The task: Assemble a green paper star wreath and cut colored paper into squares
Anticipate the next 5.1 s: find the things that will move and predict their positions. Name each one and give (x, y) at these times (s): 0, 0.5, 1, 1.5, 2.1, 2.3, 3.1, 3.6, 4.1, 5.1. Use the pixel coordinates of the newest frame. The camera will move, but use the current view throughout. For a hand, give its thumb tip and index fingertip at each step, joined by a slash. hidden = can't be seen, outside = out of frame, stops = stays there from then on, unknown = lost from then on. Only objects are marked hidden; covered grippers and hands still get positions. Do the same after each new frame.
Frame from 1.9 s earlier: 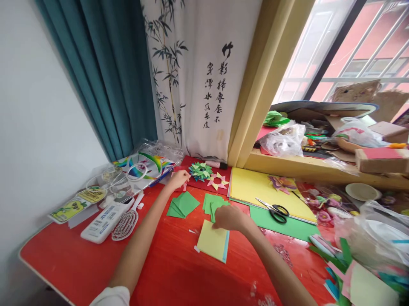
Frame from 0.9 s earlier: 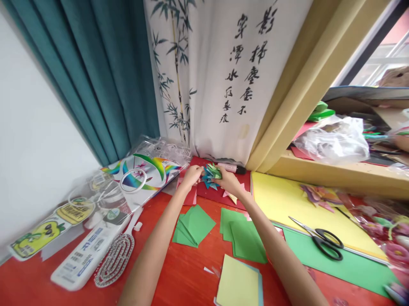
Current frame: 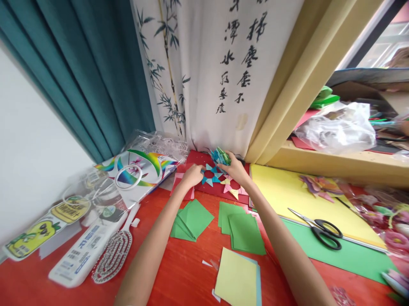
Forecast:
green paper star wreaths: (223, 156) (238, 149) (234, 150) (240, 142) (227, 152) (226, 152) (238, 145) (239, 143) (211, 155) (218, 163)
stack of blue paper star wreaths: (217, 158) (226, 154) (224, 156) (226, 147) (217, 157) (216, 157) (226, 155) (226, 152) (208, 166) (213, 167)
loose blue paper star wreath: (210, 175) (210, 175) (210, 175) (210, 175) (217, 180) (216, 180) (216, 181) (217, 180) (212, 177) (212, 177)
left hand: (203, 175)/(208, 171) (209, 175)/(210, 172) (221, 163)/(217, 162) (220, 159)/(212, 154) (208, 170)/(211, 167) (208, 170)/(208, 167) (208, 180)/(208, 175) (212, 175)/(210, 174) (205, 154)/(210, 161) (210, 169)/(211, 160)
right hand: (218, 165)/(222, 152) (232, 150)/(231, 148) (228, 152)/(226, 151) (230, 147)/(231, 141) (221, 160)/(223, 147) (220, 160)/(222, 147) (231, 150)/(234, 141) (232, 151)/(234, 139) (210, 172)/(209, 151) (219, 173)/(217, 155)

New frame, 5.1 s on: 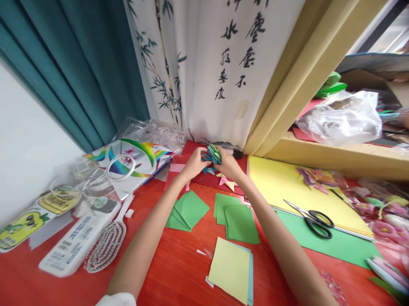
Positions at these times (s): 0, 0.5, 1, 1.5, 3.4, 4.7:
green paper star wreaths: (215, 154) (226, 140) (223, 143) (212, 163) stops
stack of blue paper star wreaths: (210, 158) (218, 142) (217, 148) hidden hidden (206, 170)
loose blue paper star wreath: (210, 169) (210, 169) (203, 147) (204, 158) (207, 160) (216, 199)
left hand: (207, 160)/(208, 151) (206, 170)/(201, 160) (198, 136)/(195, 124) (196, 144)/(200, 139) (190, 136)/(189, 131) (208, 198)/(213, 192)
right hand: (216, 164)/(214, 145) (224, 151)/(224, 132) (221, 154)/(221, 136) (216, 149)/(211, 148) (239, 132)/(227, 143) (218, 160)/(216, 158)

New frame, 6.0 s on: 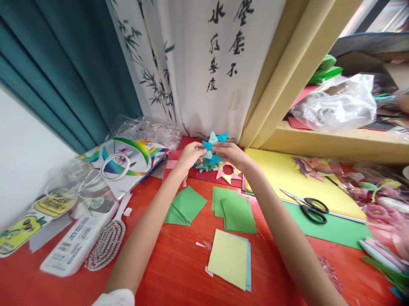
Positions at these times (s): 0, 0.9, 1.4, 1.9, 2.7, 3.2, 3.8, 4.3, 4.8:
green paper star wreaths: (204, 162) (204, 162) (204, 162) (204, 162) (219, 156) (203, 122) (210, 142) (205, 135) (210, 156)
loose blue paper star wreath: (213, 149) (209, 166) (211, 168) (238, 149) (240, 148) (212, 152) (213, 159) (228, 143) (240, 139)
left hand: (205, 150)/(205, 148) (194, 152)/(193, 155) unknown
right hand: (213, 148)/(212, 149) (212, 155)/(214, 153) (209, 156)/(208, 151) (242, 134)/(240, 131) (244, 133)/(242, 130) (214, 142)/(213, 143) (213, 149)/(212, 147) (240, 134)/(239, 131) (254, 128)/(253, 124)

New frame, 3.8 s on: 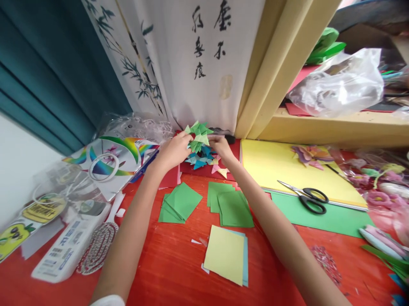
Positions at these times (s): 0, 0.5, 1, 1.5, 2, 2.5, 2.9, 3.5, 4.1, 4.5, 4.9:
green paper star wreaths: (198, 136) (192, 128) (202, 151) (200, 151) (200, 151) (182, 117) (172, 111) (204, 151) (199, 156) stops
stack of blue paper star wreaths: (199, 158) (199, 158) (201, 160) (202, 161) (202, 161) (187, 127) (179, 120) (207, 161) (198, 166) stops
loose blue paper star wreath: (208, 153) (222, 135) (234, 130) (233, 129) (231, 129) (218, 139) (199, 157) hidden hidden hidden hidden
small folded blue paper piece: hidden hidden hidden hidden hidden hidden hidden hidden hidden (179, 137) (209, 148)
left hand: (189, 148)/(193, 143) (183, 143)/(188, 136) (199, 165)/(203, 157) (198, 164)/(200, 157) (200, 164)/(202, 156) (187, 137)/(182, 125) (181, 130)/(173, 120) (202, 165)/(204, 157) (192, 156)/(196, 145) (189, 142)/(184, 137) (227, 156)/(227, 155)
right hand: (207, 143)/(206, 141) (234, 125)/(233, 122) (248, 117)/(247, 113) (247, 116)/(246, 112) (245, 116)/(243, 112) (229, 127)/(228, 124) (206, 149)/(206, 145) (218, 144)/(214, 142) unknown

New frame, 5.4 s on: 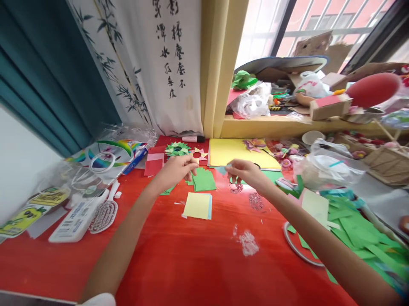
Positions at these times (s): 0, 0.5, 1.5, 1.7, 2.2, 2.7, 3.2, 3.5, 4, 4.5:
small folded blue paper piece: (222, 170) (235, 199) (236, 198) (236, 198) (234, 198) (231, 208) (235, 207) (236, 204) (234, 204) (235, 212)
stack of yellow and blue paper squares: (198, 206) (198, 206) (198, 206) (198, 206) (200, 206) (200, 208) (208, 216) (210, 216) (215, 220) (217, 224)
left hand: (198, 165)/(198, 171) (198, 209)/(198, 194) (202, 216)/(201, 197) (198, 203)/(196, 191) (197, 207)/(194, 194) (196, 208)/(192, 197) (204, 208)/(204, 204) (205, 205)/(205, 202) (208, 210)/(206, 209) (211, 212)/(209, 212)
right hand: (225, 169)/(228, 175) (241, 203)/(237, 195) (245, 209)/(238, 199) (245, 208)/(239, 198) (238, 213)/(232, 202) (242, 215)/(230, 210) (241, 214)/(233, 202) (239, 228)/(230, 216) (242, 213)/(234, 205) (237, 214)/(230, 206)

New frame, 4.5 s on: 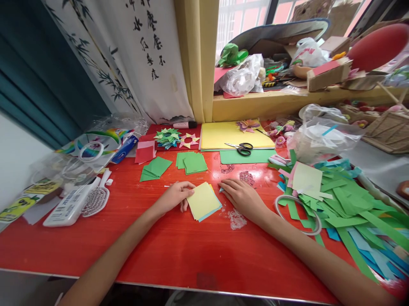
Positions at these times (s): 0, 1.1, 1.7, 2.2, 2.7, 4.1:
small folded blue paper piece: (222, 190) (209, 211) (136, 163) (125, 173) (112, 185) (112, 185)
stack of yellow and blue paper squares: (204, 201) (211, 197) (144, 159) (124, 177) stops
stack of green paper squares: (156, 169) (156, 169) (156, 169) (156, 169) (160, 167) (209, 194)
left hand: (198, 191)/(197, 192) (214, 210)/(211, 197) (140, 164)/(137, 160) (121, 178)/(106, 175) (159, 176)/(151, 166) (205, 199)/(200, 175)
right hand: (225, 191)/(218, 185) (204, 228)/(201, 192) (209, 214)/(210, 183) unknown

